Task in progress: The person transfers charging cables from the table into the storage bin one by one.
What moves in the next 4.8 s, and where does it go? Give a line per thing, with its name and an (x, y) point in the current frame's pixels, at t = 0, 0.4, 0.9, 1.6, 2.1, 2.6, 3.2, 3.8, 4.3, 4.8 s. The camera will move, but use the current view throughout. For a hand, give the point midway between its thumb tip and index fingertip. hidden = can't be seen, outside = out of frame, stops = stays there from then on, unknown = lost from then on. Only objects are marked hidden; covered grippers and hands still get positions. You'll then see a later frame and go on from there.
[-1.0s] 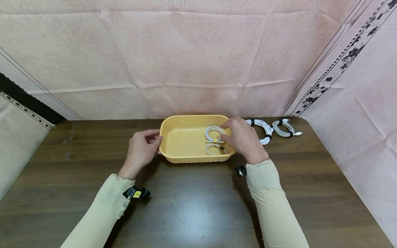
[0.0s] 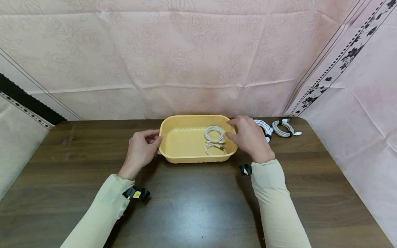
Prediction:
right hand: (226, 128) (228, 127) (231, 126) (236, 126) (238, 127) (241, 128) (243, 129) (246, 131) (248, 134) (248, 135)

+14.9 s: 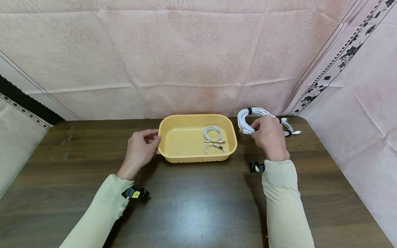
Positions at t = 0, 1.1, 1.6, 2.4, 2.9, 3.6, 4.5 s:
large coiled white cable with black straps: (255, 121) (252, 120) (250, 120) (247, 121) (245, 121) (242, 121) (239, 121)
right hand: (251, 131) (248, 131) (247, 131) (244, 132) (241, 132) (239, 132) (235, 132)

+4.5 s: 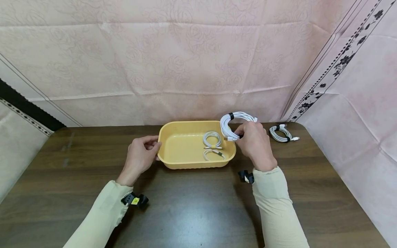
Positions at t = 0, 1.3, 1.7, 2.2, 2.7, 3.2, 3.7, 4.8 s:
large coiled white cable with black straps: (238, 127) (231, 127) (229, 127) (226, 128) (224, 128) (221, 129) (218, 129) (214, 131)
right hand: (234, 137) (229, 138) (227, 139) (224, 139) (222, 140) (220, 141) (217, 143) (214, 145)

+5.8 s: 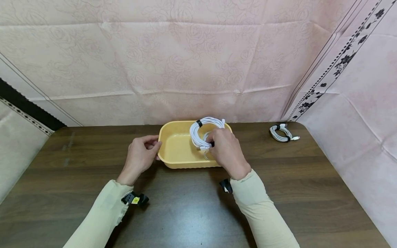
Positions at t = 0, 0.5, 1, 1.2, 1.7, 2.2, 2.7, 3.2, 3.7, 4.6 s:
large coiled white cable with black straps: (207, 132) (203, 135) (200, 135) (198, 136) (196, 138) (192, 138) (189, 140) (187, 141) (185, 142) (184, 144)
right hand: (210, 148) (205, 149) (201, 149) (200, 150) (198, 152) (194, 153) (191, 153) (189, 154) (187, 155) (186, 156)

